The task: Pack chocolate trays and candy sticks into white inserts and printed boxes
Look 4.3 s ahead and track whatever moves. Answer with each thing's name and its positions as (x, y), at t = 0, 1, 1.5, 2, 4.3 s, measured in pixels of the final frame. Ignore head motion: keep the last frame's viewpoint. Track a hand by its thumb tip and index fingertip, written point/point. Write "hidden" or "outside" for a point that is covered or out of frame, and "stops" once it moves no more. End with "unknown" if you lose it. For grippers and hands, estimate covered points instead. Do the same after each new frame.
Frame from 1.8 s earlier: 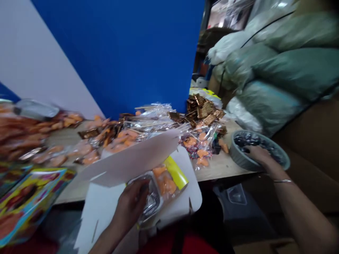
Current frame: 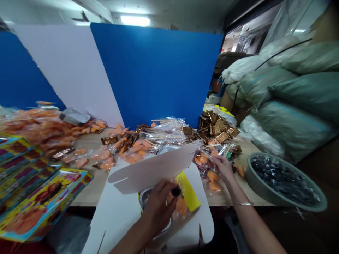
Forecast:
dark chocolate packet in clear wrap: (175, 191) hidden hidden hidden (157, 193)
wrapped candy sticks: (222, 152) (226, 151) (229, 150) (248, 185) (168, 197)
left hand: (173, 197)/(178, 189) (158, 215)/(158, 211) unknown

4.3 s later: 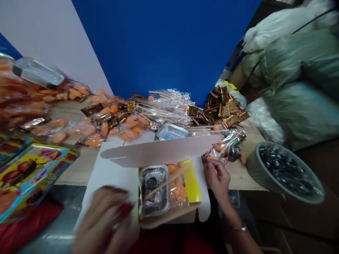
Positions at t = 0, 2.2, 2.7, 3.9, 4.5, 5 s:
yellow printed candy box with white interior: (167, 182) (167, 182) (170, 186) (170, 182) (171, 184) (173, 191)
foil tray: (155, 190) (155, 190) (155, 195) (154, 182) (155, 187) (157, 187)
clear bag of orange candies: (177, 186) (177, 186) (175, 191) (176, 183) (179, 184) (180, 194)
wrapped candy sticks: (165, 182) (159, 168) (145, 162) hidden (181, 172) (177, 181)
bronze foil sachet: hidden (238, 117) (184, 173) hidden hidden hidden
right hand: (209, 165)/(206, 162) (229, 112)/(232, 115) (186, 172)/(194, 143) (194, 172)/(191, 166) (200, 158)/(195, 154) (195, 185)/(195, 175)

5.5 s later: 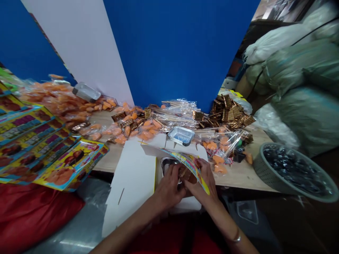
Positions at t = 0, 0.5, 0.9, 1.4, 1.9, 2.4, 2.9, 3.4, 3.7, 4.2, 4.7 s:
yellow printed candy box with white interior: (179, 175) (176, 176) (177, 176) (181, 182) (182, 183) (179, 174) (187, 197) (208, 221) (207, 221) (184, 210) (183, 207)
foil tray: (169, 169) (172, 176) (173, 179) hidden hidden hidden hidden hidden hidden hidden hidden
wrapped candy sticks: (181, 178) (176, 186) (175, 185) hidden hidden hidden hidden hidden hidden hidden hidden
left hand: (181, 186)/(183, 167) (152, 157)/(141, 151) (159, 170)/(164, 161) (178, 209)/(161, 168) (165, 189)/(164, 170) (160, 184)/(163, 165) (157, 201)/(159, 178) (177, 224)/(183, 195) (177, 221)/(184, 197) (163, 194)/(167, 174) (164, 189)/(163, 172)
right hand: (185, 178)/(197, 160) (184, 176)/(197, 160) (185, 175)/(198, 161) (193, 172)/(200, 162) (198, 182)/(200, 167) (200, 189)/(197, 167) (209, 190)/(201, 178) unknown

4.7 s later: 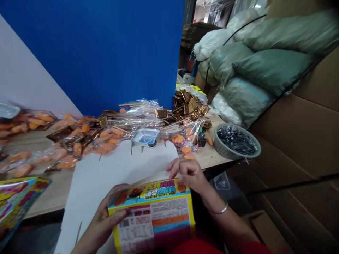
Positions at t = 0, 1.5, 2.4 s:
yellow printed candy box with white interior: (153, 215) (145, 173) (148, 170)
wrapped candy sticks: hidden (178, 131) (194, 138)
left hand: (124, 207)/(126, 187) (135, 189)/(140, 171) (141, 182)/(144, 171)
right hand: (178, 179)/(183, 183) (185, 138)/(180, 135) (204, 145)/(203, 148)

